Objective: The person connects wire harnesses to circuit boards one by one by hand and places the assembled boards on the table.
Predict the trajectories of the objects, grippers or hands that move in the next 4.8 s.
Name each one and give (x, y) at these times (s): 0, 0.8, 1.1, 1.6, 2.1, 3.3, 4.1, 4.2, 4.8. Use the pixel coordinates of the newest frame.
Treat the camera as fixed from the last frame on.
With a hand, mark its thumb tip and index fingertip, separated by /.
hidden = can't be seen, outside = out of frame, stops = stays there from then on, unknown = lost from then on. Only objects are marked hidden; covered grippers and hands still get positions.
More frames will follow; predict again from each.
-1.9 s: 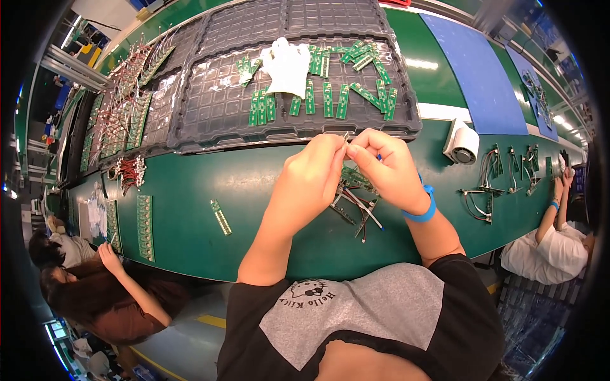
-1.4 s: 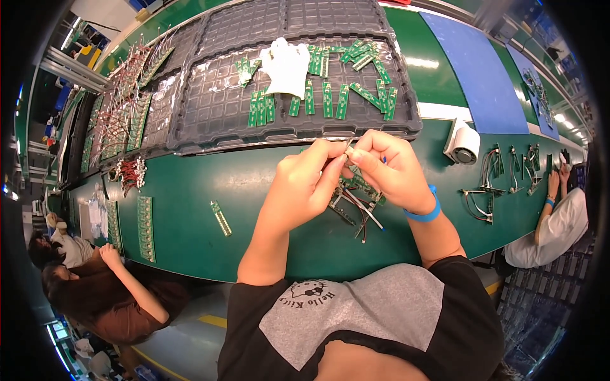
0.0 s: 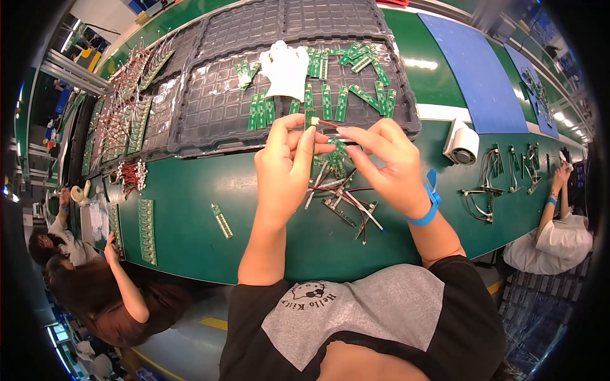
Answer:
narrow green circuit board: (312, 138) (316, 143) (311, 142) (306, 143) (317, 146) (325, 149) (306, 143) (303, 142) (327, 139)
wire harness with small board and ribbon cable: (341, 131) (363, 122) (362, 118) (363, 117) (368, 113) (375, 131) (354, 134) (354, 134) (361, 109)
left hand: (310, 131)/(307, 120) (318, 135)/(311, 120) (310, 132)/(304, 118) (303, 128)/(297, 118) (316, 131)/(310, 120) (327, 142)/(317, 117) (318, 151)/(313, 137) (315, 148)/(308, 135) (322, 140)/(327, 127)
right hand: (354, 152)/(347, 135) (350, 139)/(348, 114) (358, 140)/(354, 117) (354, 142)/(351, 119) (350, 143)/(348, 110) (350, 144)/(364, 106) (353, 151)/(356, 149) (352, 156)/(355, 153) (362, 142)/(359, 142)

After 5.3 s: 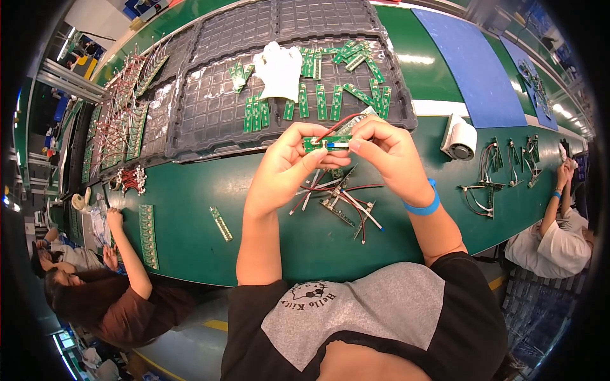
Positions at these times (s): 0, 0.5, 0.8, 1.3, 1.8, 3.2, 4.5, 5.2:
narrow green circuit board: (327, 144) (327, 145) (328, 146) (328, 147) (327, 148) (449, 187) stops
wire harness with small board and ribbon cable: (355, 118) (355, 119) (356, 119) (356, 120) (357, 121) (470, 190) stops
narrow green circuit board: (220, 224) (220, 224) (220, 224) (220, 224) (220, 224) (222, 215) (251, 135) (314, 137)
wire harness with small board and ribbon cable: (345, 193) (345, 193) (345, 193) (345, 193) (345, 193) (345, 193) (329, 155) (347, 162)
left hand: (322, 149)/(328, 132) (324, 151)/(330, 133) (325, 151)/(331, 134) (325, 151)/(331, 134) (328, 152)/(333, 138) (226, 196)/(220, 206) (270, 130)/(276, 135) (317, 153)/(325, 127)
right hand: (354, 145)/(354, 148) (354, 146)/(353, 149) (354, 146)/(355, 149) (353, 145)/(353, 149) (350, 149)/(351, 152) (375, 183)/(376, 174) (331, 123)/(309, 125) (336, 139)/(332, 139)

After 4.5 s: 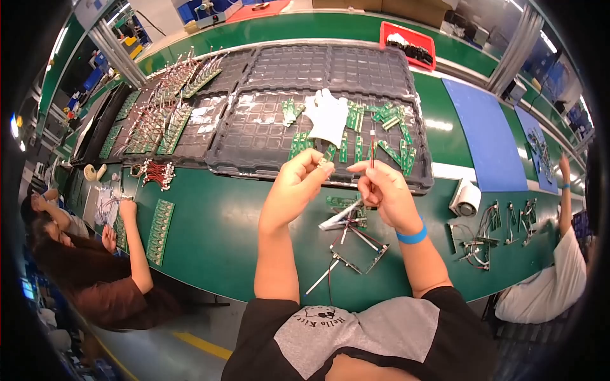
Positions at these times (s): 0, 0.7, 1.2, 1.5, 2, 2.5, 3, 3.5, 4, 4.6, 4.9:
narrow green circuit board: (322, 164) (369, 176) (368, 173) (359, 182) (347, 180) (349, 181) (351, 183) (368, 183) (370, 187) (364, 184) (362, 186)
wire harness with small board and ribbon cable: (364, 195) (377, 203) (371, 201) (374, 188) (374, 185) (374, 191) (382, 189) (394, 196) stops
left hand: (327, 165)/(328, 170) (357, 191)/(366, 172) (359, 190)/(367, 169) (359, 194)/(362, 176) (357, 190)/(356, 178) (360, 193)/(359, 181) (365, 186)/(369, 169) (377, 191)/(380, 161) (383, 195)/(386, 165) stops
right hand: (373, 170)/(354, 168) (375, 182)/(370, 183) (374, 181)/(374, 178) (375, 185)/(377, 182) (372, 177)/(375, 176) (373, 182)/(376, 182) (381, 183)/(383, 183) (393, 180)/(396, 184) stops

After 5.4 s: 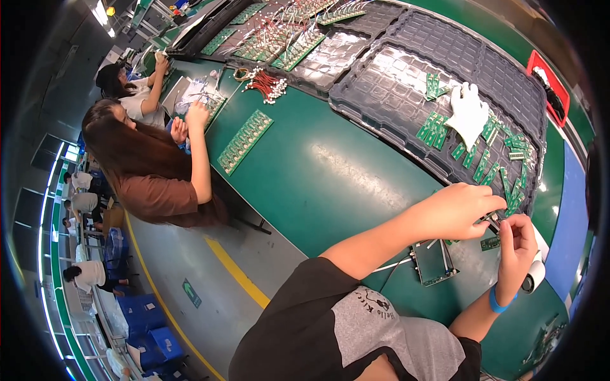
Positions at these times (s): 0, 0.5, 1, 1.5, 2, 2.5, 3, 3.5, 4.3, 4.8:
narrow green circuit board: (492, 216) (485, 207) (474, 213) (470, 225) (473, 216) (482, 187) (500, 207) (516, 212) (518, 212) (509, 212)
wire harness with small board and ribbon cable: (496, 233) (495, 228) (497, 220) (502, 228) (511, 216) (514, 198) (514, 200) (523, 200) stops
left hand: (483, 224)/(499, 203) (485, 217)/(491, 198) (485, 211)/(493, 192) (479, 225)/(488, 206) (475, 215)/(482, 199) (491, 200)/(489, 188) (494, 206)/(498, 195) (488, 212)/(494, 202) (491, 215)/(497, 205) (491, 222)/(494, 205)
right hand: (505, 222)/(506, 225) (530, 246)/(528, 239) (510, 241)/(500, 228) (506, 241)/(503, 233) (504, 244)/(505, 241) (508, 236)/(508, 235) (514, 228)/(511, 231) (506, 227)/(507, 228) stops

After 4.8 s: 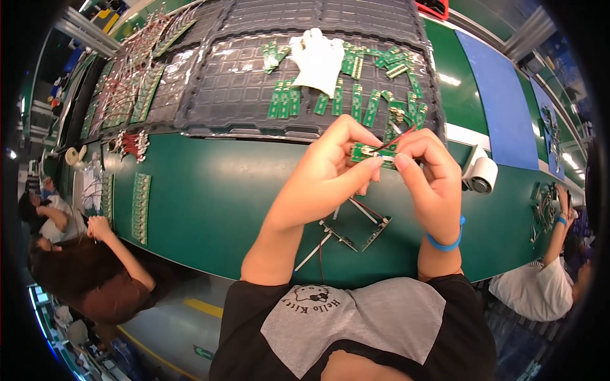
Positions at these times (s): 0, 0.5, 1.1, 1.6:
narrow green circuit board: (376, 155) (366, 168) (465, 249) (511, 253)
wire harness with small board and ribbon cable: (398, 124) (392, 129) (454, 238) (508, 231)
left hand: (377, 165)/(371, 145) (383, 166)/(377, 154) (292, 106)/(276, 92) (293, 102)/(268, 100)
right hand: (398, 161)/(403, 161) (407, 164)/(410, 167) (477, 236)/(478, 242) (448, 218)/(450, 201)

